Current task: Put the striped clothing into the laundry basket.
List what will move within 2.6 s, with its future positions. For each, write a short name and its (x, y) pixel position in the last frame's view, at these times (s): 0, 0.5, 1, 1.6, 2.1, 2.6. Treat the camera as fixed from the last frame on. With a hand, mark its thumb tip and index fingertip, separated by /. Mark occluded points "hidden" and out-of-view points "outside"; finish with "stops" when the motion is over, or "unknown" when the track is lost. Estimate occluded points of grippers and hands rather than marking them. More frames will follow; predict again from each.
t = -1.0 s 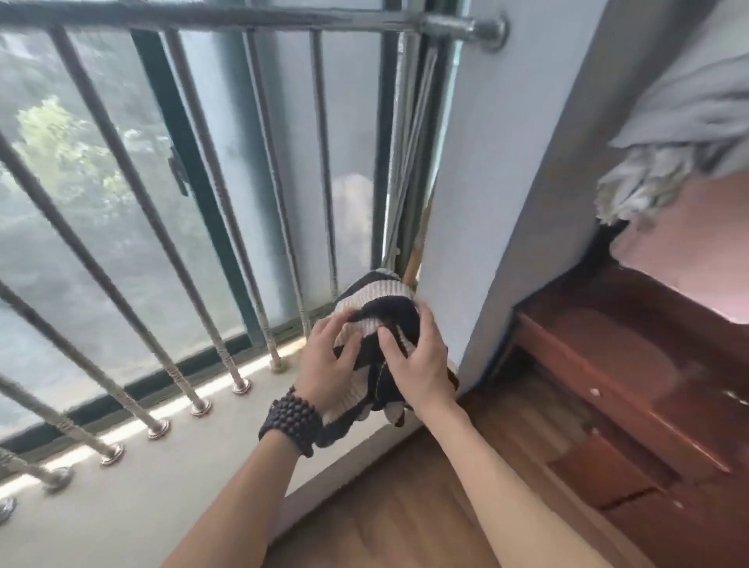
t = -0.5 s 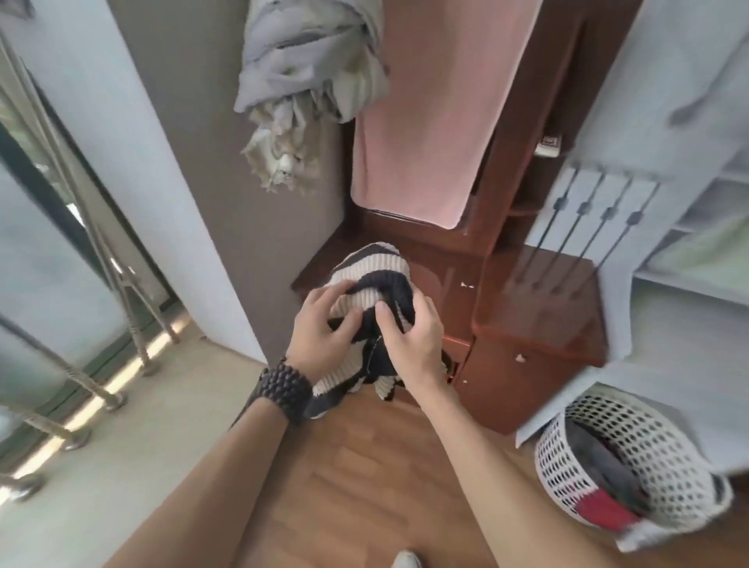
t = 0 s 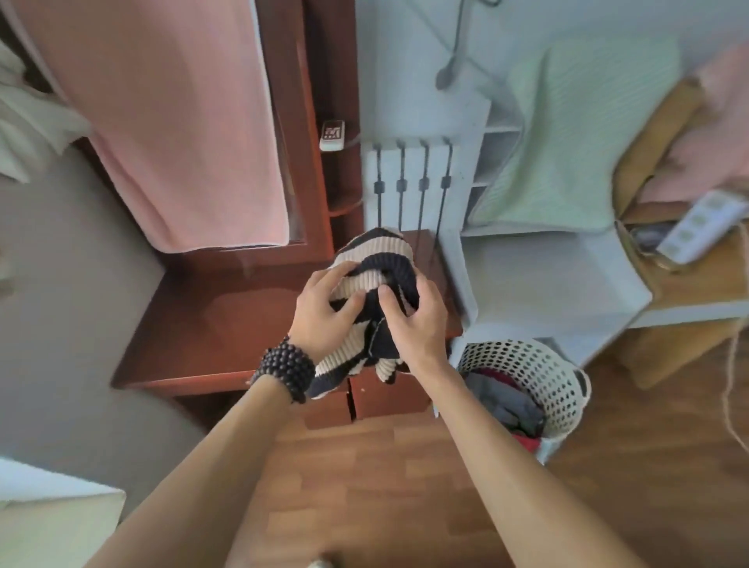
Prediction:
black and cream striped sweater: (367, 305) (532, 318) (563, 372) (525, 385) stops
left hand: (360, 293)/(356, 263) (540, 280)/(550, 255) (597, 326)/(599, 308) (551, 354)/(548, 342) (533, 419)/(528, 416) (517, 437)/(520, 434)
right hand: (381, 286)/(392, 269) (562, 281)/(579, 273) (618, 328)/(634, 323) (587, 366)/(582, 353) (556, 439)/(552, 426) (554, 446)/(550, 442)

